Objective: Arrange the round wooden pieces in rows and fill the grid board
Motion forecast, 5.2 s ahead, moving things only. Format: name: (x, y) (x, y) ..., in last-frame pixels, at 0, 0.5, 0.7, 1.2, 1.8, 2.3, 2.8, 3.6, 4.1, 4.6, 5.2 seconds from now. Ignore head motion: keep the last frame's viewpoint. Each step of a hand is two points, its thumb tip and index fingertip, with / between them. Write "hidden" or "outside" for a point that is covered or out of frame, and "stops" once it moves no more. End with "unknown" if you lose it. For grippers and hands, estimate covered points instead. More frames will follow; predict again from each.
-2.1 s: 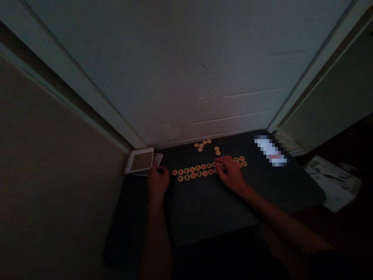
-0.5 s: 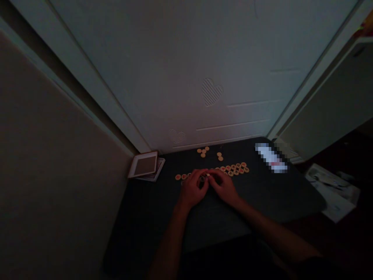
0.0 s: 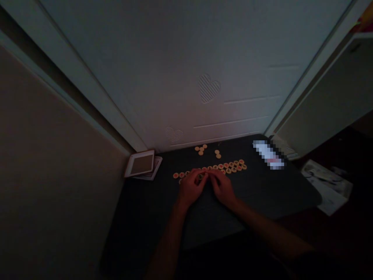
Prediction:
round wooden chess piece: (207, 172) (207, 173) (207, 175) (178, 166) (176, 182) (176, 182) (176, 183) hidden hidden (176, 182) (176, 182)
round wooden chess piece: (205, 145) (205, 145) (205, 145) (205, 145) (205, 145) (205, 145) (205, 145) (204, 146) (200, 158) (207, 181) (209, 180)
left hand: (206, 177)/(206, 172) (205, 176)/(206, 172) (207, 177)/(206, 172) (176, 166)/(176, 163) (176, 179)/(173, 181) (175, 177)/(176, 174) (176, 178)/(175, 174) (185, 177)/(186, 173) (187, 177)/(188, 173) (205, 187)/(206, 180) (210, 184)/(210, 178)
right hand: (212, 177)/(205, 173) (211, 176)/(208, 171) (212, 177)/(208, 173) (211, 179)/(207, 176) (211, 179)/(206, 177) (211, 180)/(206, 178) (210, 179)/(206, 177) (206, 149)/(203, 149) (202, 161)/(197, 156) (210, 190)/(207, 184) (212, 187)/(208, 182)

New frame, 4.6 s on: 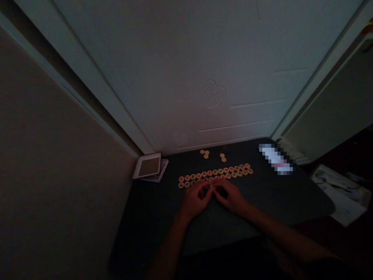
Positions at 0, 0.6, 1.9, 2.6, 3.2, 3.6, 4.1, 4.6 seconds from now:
round wooden chess piece: (212, 185) (215, 184) (215, 183) (215, 187) (213, 185) (177, 179) stops
left hand: (210, 191)/(211, 184) (215, 188)/(216, 182) (214, 189)/(213, 182) (213, 188)/(212, 184) (213, 187)/(209, 185) (176, 177)/(174, 176) stops

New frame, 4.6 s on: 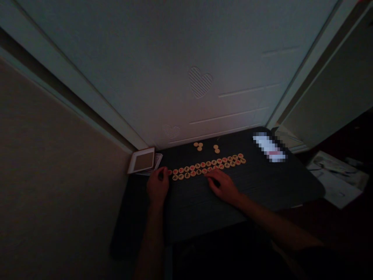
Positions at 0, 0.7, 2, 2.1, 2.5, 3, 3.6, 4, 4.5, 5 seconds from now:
round wooden chess piece: (216, 146) (216, 146) (205, 168) (208, 171) (208, 175) (208, 175) stops
left hand: (167, 170)/(166, 169) (211, 148)/(212, 144) (203, 169)/(203, 165) (206, 173)/(206, 169) (209, 176)/(208, 176) (207, 174)/(208, 173) (207, 174)/(207, 169) (208, 174)/(206, 173) stops
right hand: (210, 181)/(204, 177) (220, 170)/(216, 169) (214, 175)/(214, 165) (212, 177)/(211, 169) (209, 180)/(207, 174) (208, 181)/(205, 173) (210, 178)/(203, 169) (212, 176)/(207, 173) (208, 180)/(206, 173) (209, 179)/(204, 169)

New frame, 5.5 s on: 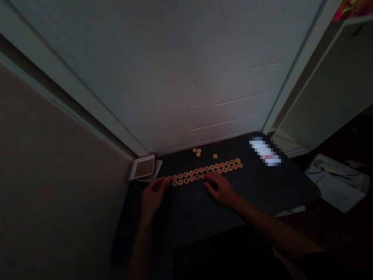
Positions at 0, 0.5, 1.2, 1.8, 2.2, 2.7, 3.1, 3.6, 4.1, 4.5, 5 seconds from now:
round wooden chess piece: (215, 156) (215, 156) (215, 156) (211, 157) (207, 156) (208, 176) (208, 180) (211, 179) (243, 160) stops
left hand: (167, 181)/(166, 179) (169, 183)/(165, 184) (170, 178)/(167, 177) (171, 172)/(169, 171) (196, 165)/(196, 163) (207, 177)/(207, 175) (208, 181)/(208, 178) (210, 184)/(212, 181) (215, 188)/(216, 186) stops
right hand: (207, 185)/(202, 177) (207, 185)/(203, 176) (207, 185)/(203, 178) (210, 158)/(210, 153) (207, 159)/(204, 157) (209, 180)/(207, 173) (210, 186)/(209, 178) (214, 184)/(210, 181) (242, 162)/(243, 157) (244, 158)/(244, 158) (244, 156)/(244, 158)

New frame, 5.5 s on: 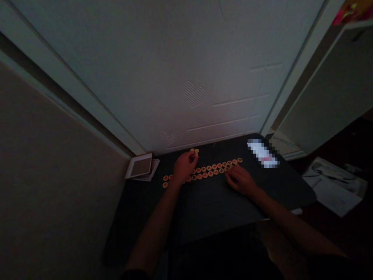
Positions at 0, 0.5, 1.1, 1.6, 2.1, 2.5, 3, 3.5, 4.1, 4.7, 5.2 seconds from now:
round wooden chess piece: (196, 155) (196, 155) (213, 185) (213, 185) (213, 184) (218, 173) (244, 162) stops
left hand: (198, 158)/(197, 156) (201, 156)/(200, 153) (213, 187)/(214, 185) (211, 184)/(213, 181) (212, 185)/(212, 181) (212, 184)/(211, 181) (212, 185)/(212, 183) (212, 186)/(213, 183) (212, 187)/(214, 185) (207, 180)/(209, 179) (198, 151)/(197, 147)
right hand: (227, 177)/(225, 177) (226, 179)/(223, 179) (215, 191)/(211, 186) (214, 190)/(211, 184) (214, 189)/(212, 182) (222, 177)/(218, 175) (244, 158)/(247, 161) (240, 160)/(246, 165) (241, 162)/(246, 166) (243, 161)/(244, 165) (230, 173)/(230, 177)

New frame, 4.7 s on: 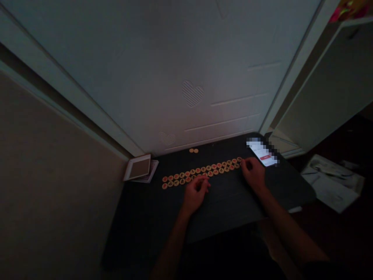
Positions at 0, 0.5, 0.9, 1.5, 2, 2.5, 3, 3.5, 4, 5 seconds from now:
round wooden chess piece: (196, 151) (196, 151) (198, 152) (199, 155) (216, 164) (220, 178) (221, 175) (213, 181) (214, 181) (216, 178)
round wooden chess piece: (191, 150) (191, 150) (195, 152) (196, 155) (211, 163) (213, 178) (210, 180) stops
left hand: (207, 181)/(208, 179) (197, 151)/(196, 147) (198, 154)/(198, 152) (201, 156)/(200, 155) (217, 166)/(216, 164) (220, 182)/(220, 180) (215, 185)/(214, 178) (215, 183)/(215, 183) (215, 185)/(219, 183) (215, 185)/(215, 183)
right hand: (243, 161)/(243, 164) (230, 173)/(230, 177) (230, 172)/(230, 176) (229, 172)/(230, 175) (226, 176)/(224, 165) (222, 181)/(218, 177) (222, 179)/(220, 176) (218, 187)/(215, 183) (217, 189)/(214, 183) (222, 182)/(216, 178)

